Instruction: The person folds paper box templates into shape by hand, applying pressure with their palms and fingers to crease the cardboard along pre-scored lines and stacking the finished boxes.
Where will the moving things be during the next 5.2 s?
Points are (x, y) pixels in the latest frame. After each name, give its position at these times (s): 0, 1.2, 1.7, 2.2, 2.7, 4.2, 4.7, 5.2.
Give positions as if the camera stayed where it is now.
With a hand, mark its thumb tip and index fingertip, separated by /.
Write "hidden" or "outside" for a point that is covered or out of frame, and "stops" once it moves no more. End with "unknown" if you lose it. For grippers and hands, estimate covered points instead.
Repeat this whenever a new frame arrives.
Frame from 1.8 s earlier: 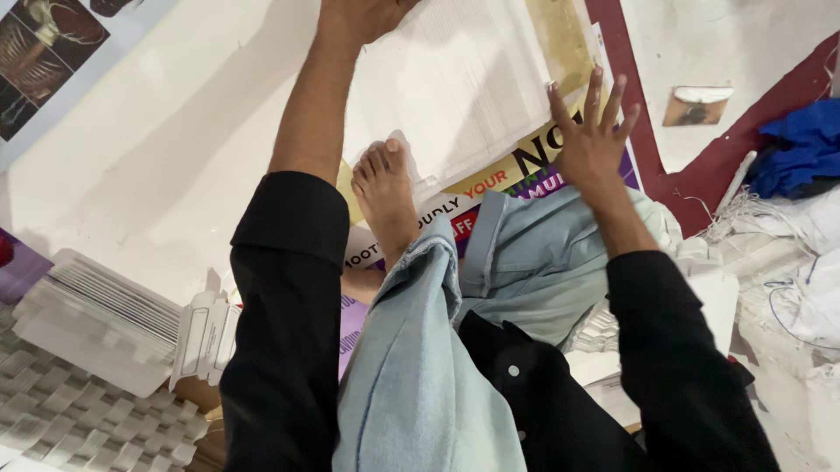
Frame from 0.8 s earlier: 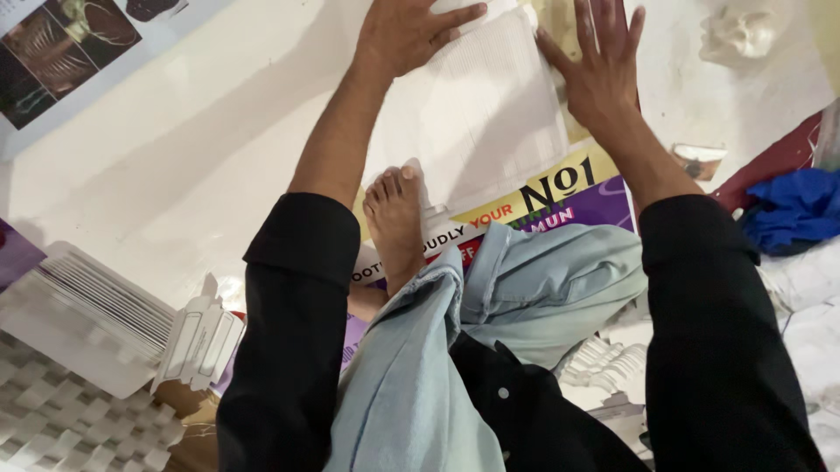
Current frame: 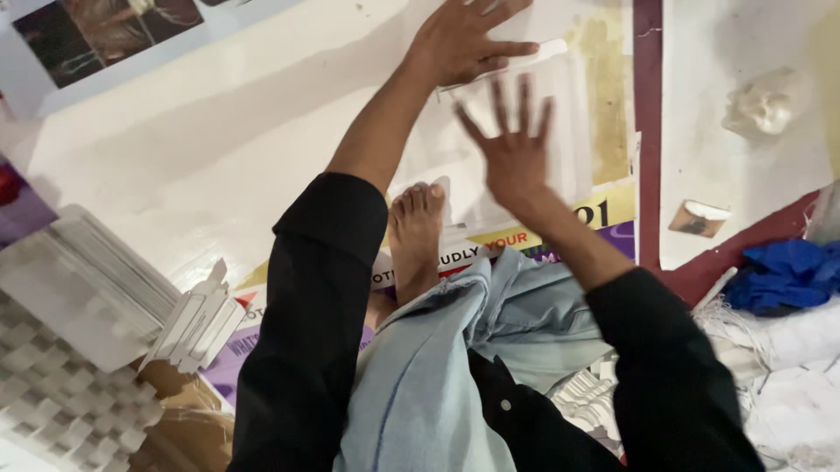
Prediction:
left hand: (504, 68)/(532, 51) (505, 58)/(531, 40) (507, 58)/(533, 41) (505, 61)/(531, 43) (498, 55)/(522, 31) unknown
right hand: (507, 149)/(469, 103) (705, 184)/(749, 137) (633, 155)/(614, 112) (582, 131)/(544, 79) (566, 123)/(534, 72) (510, 221)/(477, 178) (518, 222)/(478, 191) (502, 130)/(453, 99)

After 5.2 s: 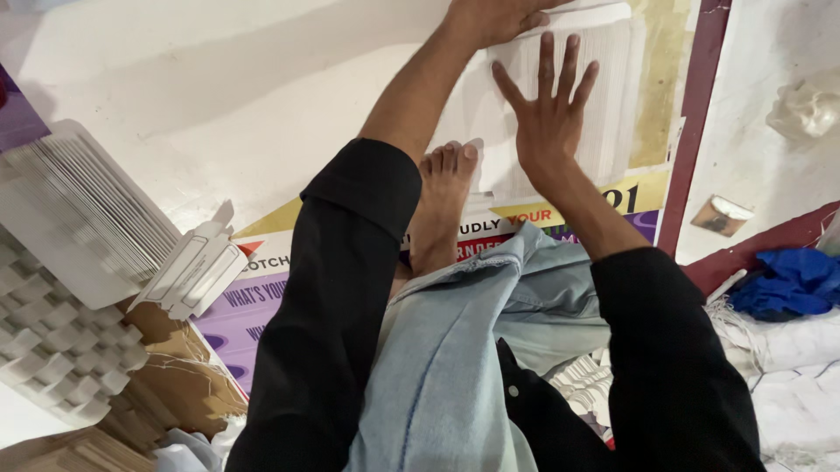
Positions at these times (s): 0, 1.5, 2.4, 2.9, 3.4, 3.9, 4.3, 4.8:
fanned stack of white box templates: (538, 105) (538, 105) (538, 105) (538, 105) (560, 108) stops
left hand: (546, 16)/outside (540, 24)/(576, 17) (524, 21)/(555, 15) (525, 14)/(560, 7) (543, 3)/(584, 3) outside outside outside
right hand: (541, 109)/(498, 67) (666, 101)/(642, 35) (630, 175)/(600, 142) (662, 139)/(701, 110) (548, 185)/(591, 191) (536, 182)/(598, 194) (543, 181)/(597, 189) (541, 172)/(598, 181)

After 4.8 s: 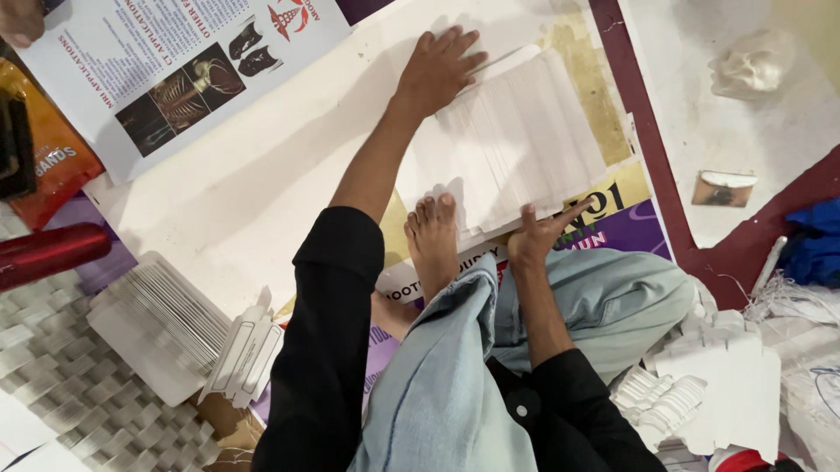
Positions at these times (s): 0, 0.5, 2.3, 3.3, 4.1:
fanned stack of white box templates: (501, 144) (497, 146) (161, 157) (197, 125) (197, 125)
left hand: (471, 78)/(488, 52) (479, 76)/(469, 81) (189, 229)/(202, 215) (527, 202)/(521, 174) (511, 209)/(504, 182)
right hand: (525, 203)/(588, 197) (532, 193)/(592, 176) (588, 135)/(589, 102) (616, 167)/(617, 129) (781, 208)/outside

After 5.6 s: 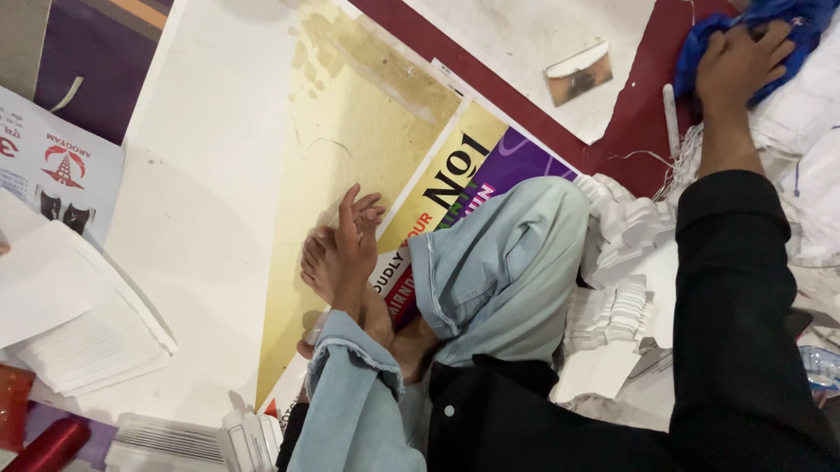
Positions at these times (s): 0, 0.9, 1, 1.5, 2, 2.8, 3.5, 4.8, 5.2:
stack of box templates with printed outlines: hidden hidden hidden hidden hidden hidden hidden (281, 154) (314, 140)
loose bunch of white die-cut blanks: (610, 315) (610, 315) (610, 315) (610, 315) (655, 365) (823, 288) (823, 288) hidden hidden
stack of long white cardboard blanks: hidden (685, 377) (685, 377) (685, 377) (685, 377) (710, 317) (701, 264) stops
left hand: (372, 213)/(361, 189) (360, 209)/(346, 184) (360, 206)/(345, 183) (364, 200)/(353, 176) (365, 205)/(354, 180) (375, 207)/(362, 182) (368, 200)/(356, 173) (282, 197)/(214, 199) (332, 169)/(314, 163)
right hand: (719, 43)/(728, 40) (798, 158)/outside (789, 206)/outside (552, 345)/(635, 335) (583, 346)/(637, 324) (668, 287)/(720, 274) (712, 319)/(762, 307) (308, 157)/(286, 141) (332, 181)/(329, 158)

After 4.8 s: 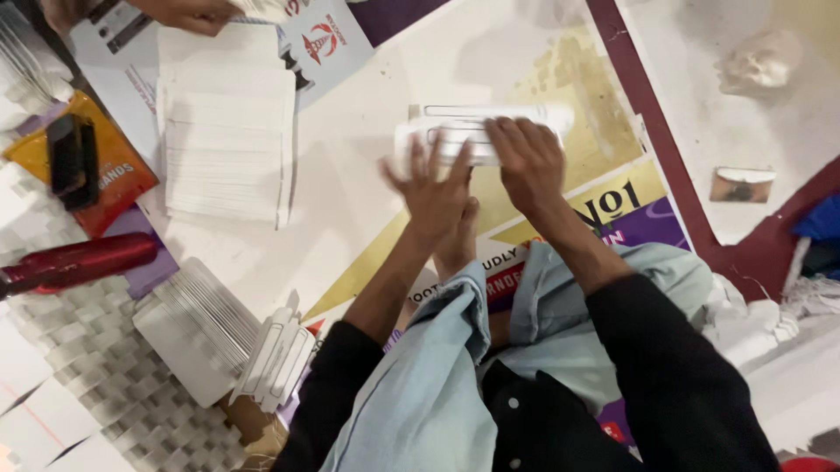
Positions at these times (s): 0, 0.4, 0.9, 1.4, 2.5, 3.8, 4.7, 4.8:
stack of box templates with printed outlines: (483, 135) (485, 148) (475, 128) (480, 159) (472, 163) (464, 176) (469, 180) (475, 182)
left hand: (463, 164)/(431, 132) (479, 177)/(470, 165) (460, 160)/(419, 130) (471, 191)/(467, 182) (478, 173)/(484, 157) (424, 192)/(412, 168) (430, 193)/(426, 176) (418, 191)/(411, 175)
right hand: (499, 149)/(495, 129) (479, 183)/(487, 167) (493, 141)/(492, 118) (475, 184)/(484, 181) (481, 256)/(466, 249) (513, 177)/(524, 145) (504, 189)/(510, 174) (520, 185)/(531, 167)

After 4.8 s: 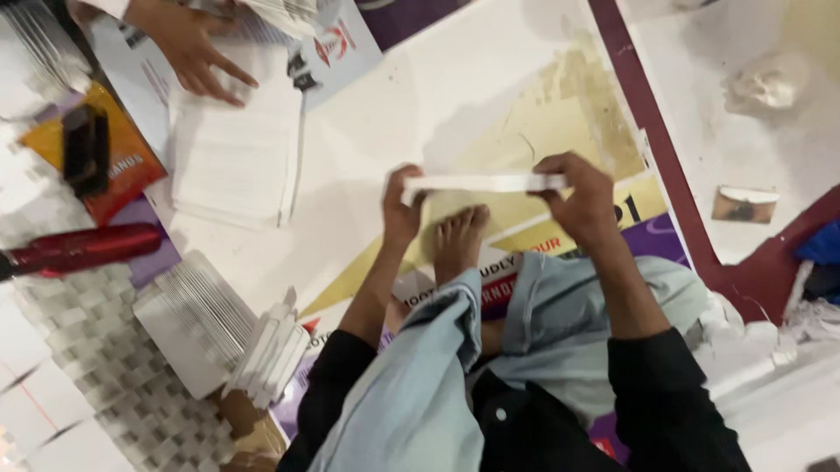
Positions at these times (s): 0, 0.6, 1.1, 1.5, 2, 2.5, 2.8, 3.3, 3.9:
stack of box templates with printed outlines: (483, 182) (474, 179) (504, 158) (487, 171) (505, 182) (504, 179) (502, 178) (504, 171) (501, 170)
left hand: (427, 190)/(420, 174) (469, 198)/(455, 168) (484, 172)/(473, 155) (477, 162)/(463, 168) (475, 183)/(475, 181) (465, 179)/(465, 177) (464, 186)/(442, 136) (468, 192)/(459, 134) (499, 156)/(490, 119)
right hand: (528, 186)/(540, 168) (530, 185)/(535, 173) (525, 180)/(529, 164) (510, 176)/(522, 175) (528, 188)/(534, 192) (522, 184)/(528, 175) (517, 178)/(529, 161) (518, 176)/(543, 156) (508, 184)/(551, 151)

